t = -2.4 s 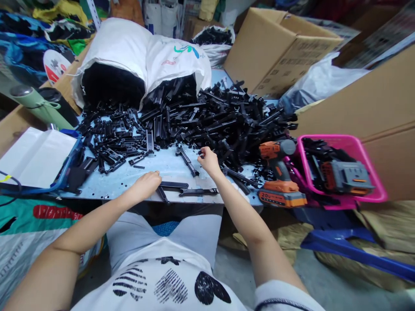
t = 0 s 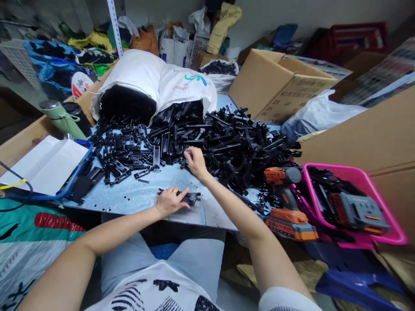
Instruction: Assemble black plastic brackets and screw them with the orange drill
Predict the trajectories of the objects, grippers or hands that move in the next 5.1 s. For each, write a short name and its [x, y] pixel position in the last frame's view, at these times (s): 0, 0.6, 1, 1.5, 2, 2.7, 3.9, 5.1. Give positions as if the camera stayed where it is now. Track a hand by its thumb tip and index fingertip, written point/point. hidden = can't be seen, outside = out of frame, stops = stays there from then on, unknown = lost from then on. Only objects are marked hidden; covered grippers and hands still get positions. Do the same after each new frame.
black plastic channel bracket: [188, 198] [175, 173] stops
black plastic channel bracket: hidden hidden [153, 151] [184, 196] [186, 206] [184, 202] [177, 208] [178, 203]
short black plastic link: hidden hidden hidden [156, 172] [157, 191] [173, 191] hidden [156, 200]
long black plastic arm: [198, 176] [198, 176] [198, 176] [198, 176] [198, 176] [198, 176] [194, 170] [201, 207]
left hand: [190, 204]/[188, 187] [133, 152]/[134, 148] [136, 147]/[137, 147] [162, 174]/[160, 167] [163, 194]/[160, 187] [171, 195]/[175, 187] [171, 201]/[176, 198] [183, 213]/[181, 203]
right hand: [184, 155]/[183, 153] [154, 133]/[150, 132] [154, 146]/[153, 135] [182, 182]/[175, 183] [190, 206]/[190, 196] [181, 188]/[177, 181] [202, 176]/[201, 173] [193, 211]/[194, 207]

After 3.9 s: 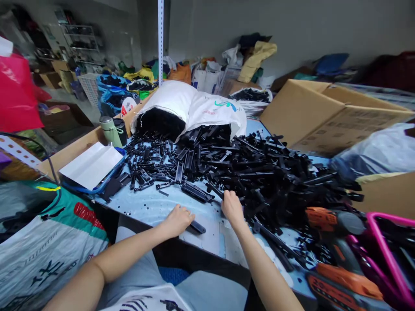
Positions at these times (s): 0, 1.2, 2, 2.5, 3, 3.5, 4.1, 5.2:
black plastic channel bracket: [195, 226] [197, 221] [203, 222] [203, 222] [195, 220] [197, 220] [197, 223] [196, 281]
short black plastic link: hidden [173, 213] [183, 229] [183, 229] [183, 229] [183, 229] [182, 232] [181, 290]
long black plastic arm: [217, 191] [221, 232] [220, 236] [220, 236] [220, 236] [220, 236] [216, 235] [229, 283]
left hand: [188, 219]/[194, 217] [200, 235]/[198, 223] unknown
right hand: [225, 200]/[223, 196] [211, 236]/[212, 232] [235, 208]/[235, 206] [220, 223]/[217, 221] [210, 228]/[209, 229] [209, 228]/[208, 226] [210, 240]/[208, 226] [232, 295]/[224, 284]

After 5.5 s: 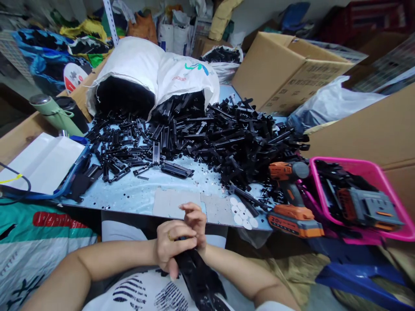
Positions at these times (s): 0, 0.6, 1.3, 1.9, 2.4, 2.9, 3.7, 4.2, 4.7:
black plastic channel bracket: [193, 270] [174, 172] [178, 173] stops
black plastic channel bracket: hidden hidden [183, 189] [185, 196] [188, 201] [179, 198] [181, 204] [174, 202] [174, 199]
short black plastic link: hidden hidden [158, 174] [163, 189] [169, 191] [171, 188] [164, 192] [164, 212] [156, 195]
long black plastic arm: hidden hidden hidden hidden hidden hidden hidden [192, 196] [195, 212]
left hand: [182, 270]/[191, 241] [171, 173]/[171, 169] [162, 176]/[159, 170] [165, 190]/[166, 186] [173, 193]/[176, 185] [171, 190]/[174, 180] [176, 203]/[187, 198] [176, 181]/[178, 180] [185, 210]/[183, 198]
right hand: [199, 231]/[180, 216] [154, 149]/[153, 150] [182, 193]/[183, 183] [188, 205]/[187, 191] [181, 192]/[178, 178] [176, 192]/[175, 177] [217, 153]/[218, 147] [198, 198]/[199, 196] [189, 216]/[194, 212]

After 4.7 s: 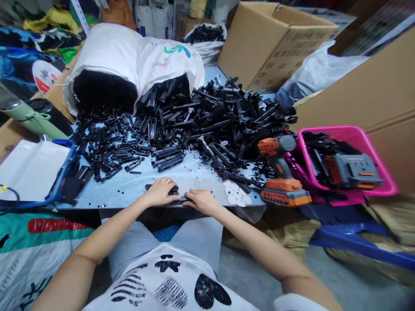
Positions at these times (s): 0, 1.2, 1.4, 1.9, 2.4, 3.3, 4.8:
short black plastic link: [149, 187] [161, 197] stops
left hand: [179, 198]/[177, 187] [163, 151]/[165, 148] [185, 159]/[186, 159] [175, 167]/[177, 162] [188, 174]/[189, 175] [151, 173]/[150, 165] [146, 180]/[152, 183]
right hand: [184, 203]/[189, 198] [189, 188]/[190, 186] [193, 158]/[191, 153] [184, 158]/[184, 154] [195, 175]/[191, 167] [187, 189]/[187, 188] [182, 190]/[180, 189]

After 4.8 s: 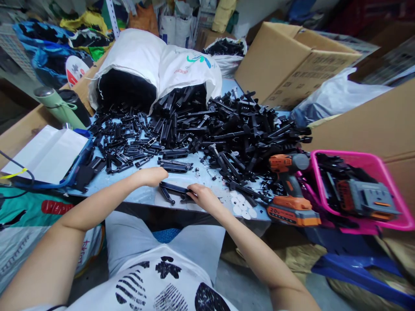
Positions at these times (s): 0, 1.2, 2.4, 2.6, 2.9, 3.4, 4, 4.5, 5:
black plastic channel bracket: [175, 188] [175, 188] [184, 194] [185, 194] [182, 192] [201, 259] [178, 168] [175, 171] [175, 171]
long black plastic arm: [191, 200] [191, 200] [207, 201] [205, 197] [196, 200] [223, 267] hidden hidden hidden
black plastic channel bracket: hidden hidden hidden hidden hidden hidden hidden [162, 131] [198, 188]
left hand: [156, 178]/[161, 182] [169, 195]/[164, 199] [187, 202]/[188, 190] [187, 203]/[186, 191] [181, 199]/[177, 191] [178, 289]/[206, 245] [177, 173]/[179, 164] [146, 142]/[145, 140] [155, 167]/[156, 166]
right hand: [189, 193]/[187, 191] [165, 188]/[160, 179] [192, 202]/[190, 189] [193, 203]/[188, 192] [196, 206]/[205, 201] [209, 254]/[185, 225] [167, 129]/[164, 130] [160, 132]/[161, 122] [179, 196]/[178, 185]

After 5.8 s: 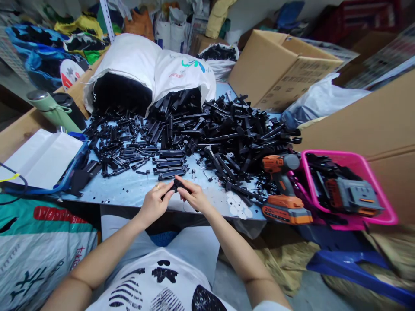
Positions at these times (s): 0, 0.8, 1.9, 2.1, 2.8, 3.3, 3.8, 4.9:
black plastic channel bracket: [182, 187] [159, 206] [176, 204] [174, 195] [173, 192] [174, 193] [173, 192] [169, 190]
short black plastic link: [169, 190] hidden hidden hidden [154, 191] [155, 192] [152, 192] hidden
long black plastic arm: hidden hidden [209, 154] [208, 156] [197, 181] [192, 203] [189, 200] [184, 192]
left hand: [172, 191]/[176, 182] [155, 190]/[156, 185] [171, 201]/[179, 197] [170, 197]/[175, 192] [176, 196]/[178, 191] [184, 200]/[183, 191] [183, 205]/[179, 187] [164, 189]/[167, 185]
right hand: [178, 190]/[174, 176] outside [211, 154]/[212, 151] [206, 161]/[204, 157] [198, 189]/[201, 188] [189, 207]/[194, 204] [186, 203]/[190, 200] [184, 189]/[187, 196]

